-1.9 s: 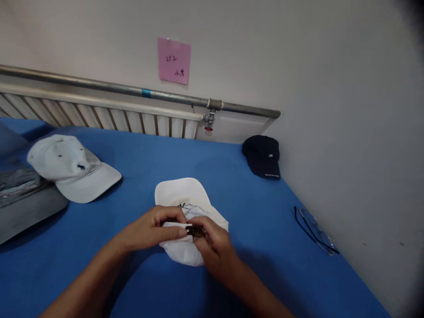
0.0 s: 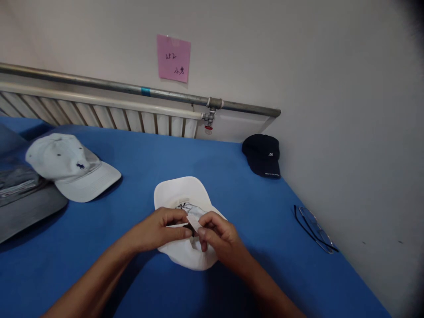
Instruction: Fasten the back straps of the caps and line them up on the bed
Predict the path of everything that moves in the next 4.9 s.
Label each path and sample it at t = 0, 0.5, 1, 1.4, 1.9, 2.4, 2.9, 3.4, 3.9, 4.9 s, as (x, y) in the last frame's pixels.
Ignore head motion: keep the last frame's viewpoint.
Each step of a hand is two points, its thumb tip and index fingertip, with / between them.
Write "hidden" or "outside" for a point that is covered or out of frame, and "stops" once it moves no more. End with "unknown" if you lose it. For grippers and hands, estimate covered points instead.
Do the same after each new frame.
left hand: (192, 233)/(195, 234) (192, 230)/(185, 230) (194, 232)/(185, 228) (193, 231)/(188, 228) (188, 247)/(192, 230) (192, 233)/(191, 224) (192, 229)/(191, 221) (192, 225)/(192, 219) (191, 227)/(191, 219) (190, 230)/(192, 221)
right hand: (199, 230)/(200, 232) (196, 227)/(193, 230) (195, 229)/(197, 233) (194, 232)/(198, 234) (196, 232)/(198, 233) (203, 216)/(199, 222) (207, 221)/(200, 215) (203, 215)/(194, 221) (202, 220)/(201, 237) (200, 229)/(198, 244)

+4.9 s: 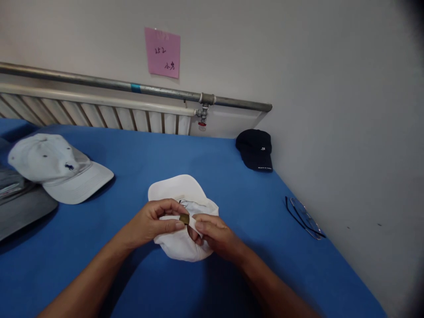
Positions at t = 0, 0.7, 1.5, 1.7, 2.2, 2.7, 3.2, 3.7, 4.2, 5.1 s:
left hand: (184, 224)/(186, 216) (186, 227)/(190, 219) (186, 229)/(195, 222) (188, 229)/(197, 223) (186, 228)/(196, 221) (186, 228)/(195, 223) (187, 226)/(191, 223) (187, 227)/(191, 223) (187, 228)/(190, 226) (181, 219)/(174, 229)
right hand: (194, 223)/(193, 237) (194, 227)/(194, 241) (192, 229)/(193, 243) stops

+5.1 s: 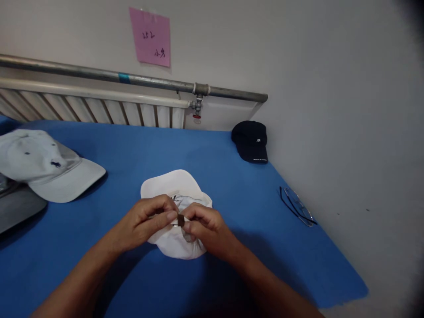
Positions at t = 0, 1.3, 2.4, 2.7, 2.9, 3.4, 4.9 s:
white CK baseball cap: (176, 214) (174, 214) (182, 191) (181, 189) (181, 188) (183, 188) (182, 194)
left hand: (175, 213)/(169, 223) (155, 206)/(149, 218) (163, 194)/(161, 203) (170, 200)/(167, 210) (174, 210)/(175, 214) (177, 211)/(176, 218) (174, 213)/(179, 213)
right hand: (185, 224)/(187, 227) (206, 192)/(204, 192) (212, 193)/(206, 189) (184, 211)/(183, 202) (183, 213)/(179, 205) (183, 211)/(181, 206) (212, 200)/(201, 185)

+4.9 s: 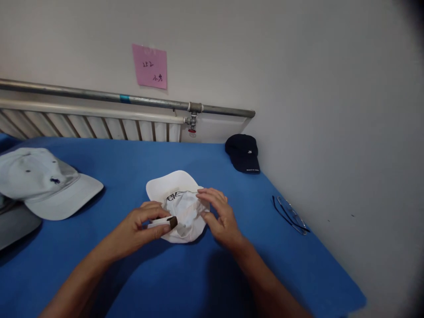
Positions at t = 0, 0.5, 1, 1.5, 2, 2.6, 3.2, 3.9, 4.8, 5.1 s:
white CK baseball cap: (178, 207) (177, 228) (176, 229) (178, 226) (177, 226) (178, 225) (178, 226) (177, 228) stops
left hand: (170, 226)/(175, 226) (164, 233)/(165, 240) (166, 227)/(163, 235) (172, 227)/(170, 236) (176, 234)/(173, 242) (177, 233)/(171, 243) (171, 218)/(173, 234) (170, 243)/(173, 240) (165, 235)/(168, 237) (172, 237)/(171, 243)
right hand: (206, 212)/(195, 197) (203, 228)/(190, 216) (198, 230)/(193, 224) (198, 217)/(196, 218) (182, 244)/(182, 240) (178, 247)/(190, 249) (185, 229)/(190, 240) (193, 225)/(199, 235) (205, 213)/(208, 222) (201, 216)/(204, 224)

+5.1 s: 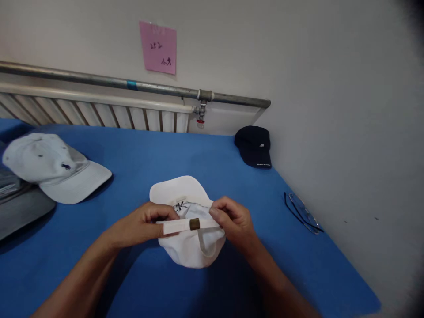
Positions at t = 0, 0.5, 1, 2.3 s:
white CK baseball cap: (187, 222) (187, 223) (186, 225) (163, 205)
left hand: (180, 228)/(179, 233) (179, 233)/(180, 240) (168, 229)/(173, 240) (120, 182)/(122, 174)
right hand: (211, 209)/(213, 217) (214, 205)/(214, 212) (222, 193)/(212, 190) (208, 201)/(210, 206)

